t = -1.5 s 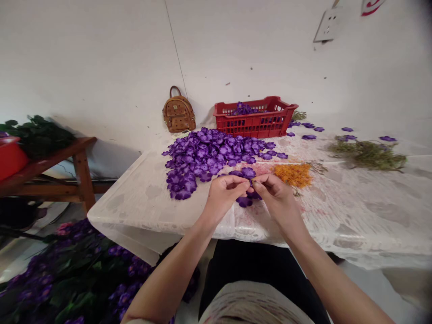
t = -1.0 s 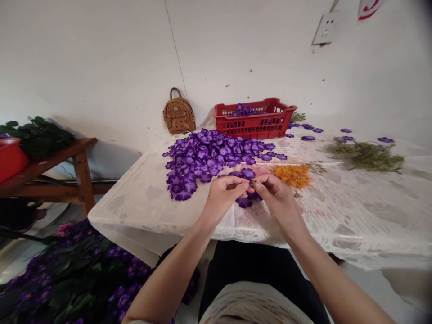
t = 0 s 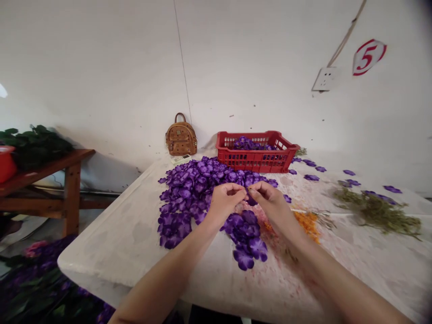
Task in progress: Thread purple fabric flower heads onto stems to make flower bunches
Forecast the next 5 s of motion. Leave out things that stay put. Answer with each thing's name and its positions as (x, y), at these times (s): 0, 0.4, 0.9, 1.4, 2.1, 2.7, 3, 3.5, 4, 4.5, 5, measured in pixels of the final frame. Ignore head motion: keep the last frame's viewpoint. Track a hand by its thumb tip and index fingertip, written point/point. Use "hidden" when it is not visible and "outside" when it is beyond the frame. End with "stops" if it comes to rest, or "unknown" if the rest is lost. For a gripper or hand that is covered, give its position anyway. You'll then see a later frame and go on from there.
purple fabric flower head: (247, 193) (246, 198) (246, 203) (249, 202) (239, 200) (237, 199) hidden hidden hidden hidden hidden
purple fabric flower head: hidden hidden hidden hidden hidden hidden hidden (256, 220) (249, 202) (253, 204) (252, 207)
small green stem: (248, 188) (247, 192) (248, 197) (250, 198) (257, 194) (246, 201) (248, 200) (251, 200) (254, 199) (257, 199) (253, 201)
left hand: (246, 193)/(247, 194) (246, 193)/(246, 194) (246, 198)/(246, 199) (249, 201)/(248, 202) (236, 195)/(231, 197) (232, 199)/(227, 207) (186, 203)/(184, 196) (257, 225)/(257, 224) (252, 201)/(248, 200) (254, 204)/(252, 207) (253, 202)/(250, 207)
right hand: (249, 189)/(250, 195) (249, 192)/(248, 196) (250, 198)/(249, 201) (252, 200)/(250, 204) (257, 195)/(256, 199) (249, 202)/(250, 201) (259, 238)/(266, 241) (262, 223)/(269, 231) (254, 201)/(255, 205) (255, 199)/(259, 205) (258, 202)/(255, 203)

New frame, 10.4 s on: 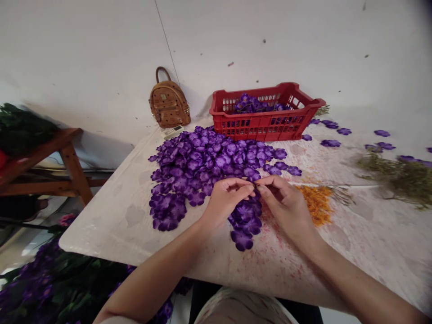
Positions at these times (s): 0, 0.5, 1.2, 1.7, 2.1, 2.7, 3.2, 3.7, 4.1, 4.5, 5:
small green stem: (256, 184) (256, 185) (262, 181) (266, 181) (264, 183) hidden hidden hidden hidden hidden hidden
right hand: (258, 186)/(255, 189) (258, 187)/(255, 190) (261, 182)/(263, 190) (265, 182)/(267, 189) (265, 183)/(265, 185) (260, 185)/(264, 194) (258, 186)/(263, 195) (261, 185)/(264, 191) (261, 187)/(258, 189) stops

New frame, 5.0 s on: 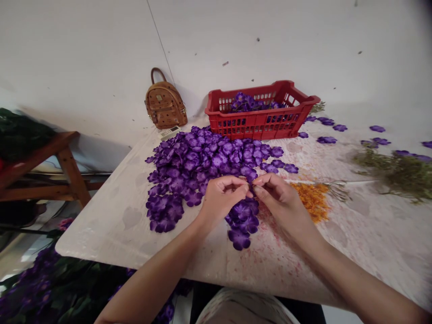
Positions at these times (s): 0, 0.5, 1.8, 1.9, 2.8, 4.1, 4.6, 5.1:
small green stem: hidden hidden hidden (260, 179) (249, 183) stops

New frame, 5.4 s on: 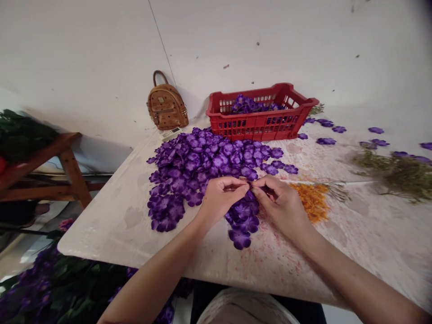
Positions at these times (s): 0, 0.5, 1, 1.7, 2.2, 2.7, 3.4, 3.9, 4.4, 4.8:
purple fabric flower head: (250, 192) (250, 191) (249, 191) (251, 187) (251, 188) (253, 187) (252, 182) (246, 186) (163, 201) (165, 204)
left hand: (250, 187)/(249, 188) (251, 187)/(249, 189) (245, 186)/(242, 186) (250, 184)/(246, 186) (250, 186)/(250, 188) (253, 188)/(252, 190) (252, 183)/(248, 191) (246, 178)/(239, 196) (163, 198)/(165, 201) (165, 196)/(170, 193)
right hand: (255, 187)/(252, 190) (253, 188)/(251, 191) (256, 183)/(254, 189) (256, 183)/(258, 191) (256, 184)/(252, 185) (256, 184)/(254, 189) (257, 183)/(262, 192) (252, 185)/(257, 194) (198, 195)/(190, 196) (225, 182)/(219, 181)

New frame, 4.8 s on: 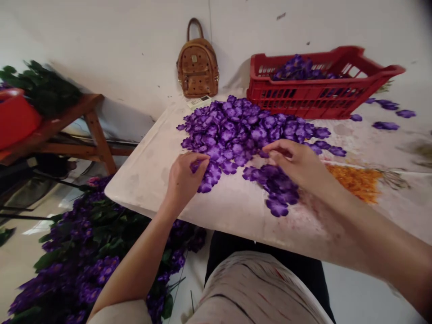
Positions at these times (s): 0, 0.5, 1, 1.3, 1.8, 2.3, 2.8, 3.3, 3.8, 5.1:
purple fabric flower head: hidden (268, 174) (273, 160) (276, 159) (248, 153) hidden hidden hidden hidden hidden
purple fabric flower head: hidden hidden hidden hidden hidden hidden (262, 169) (273, 161) (284, 160) (285, 159)
small green stem: hidden hidden hidden (285, 155) (282, 156) hidden hidden hidden (294, 152) hidden
left hand: (206, 159)/(209, 158) (266, 173)/(268, 173) (276, 155)/(276, 156) (281, 155)/(279, 153) (247, 144)/(234, 158) (249, 173)/(250, 166) (255, 170)/(256, 173) (271, 159)/(263, 172) (284, 156)/(272, 167) (280, 155)/(272, 168)
right hand: (270, 153)/(262, 152) (286, 181)/(276, 183) (285, 162)/(281, 159) (285, 159)/(284, 164) (281, 164)/(285, 170) (284, 170)/(290, 173) (275, 177)/(269, 174) (283, 162)/(280, 161) (292, 158)/(299, 171) (299, 156)/(294, 164)

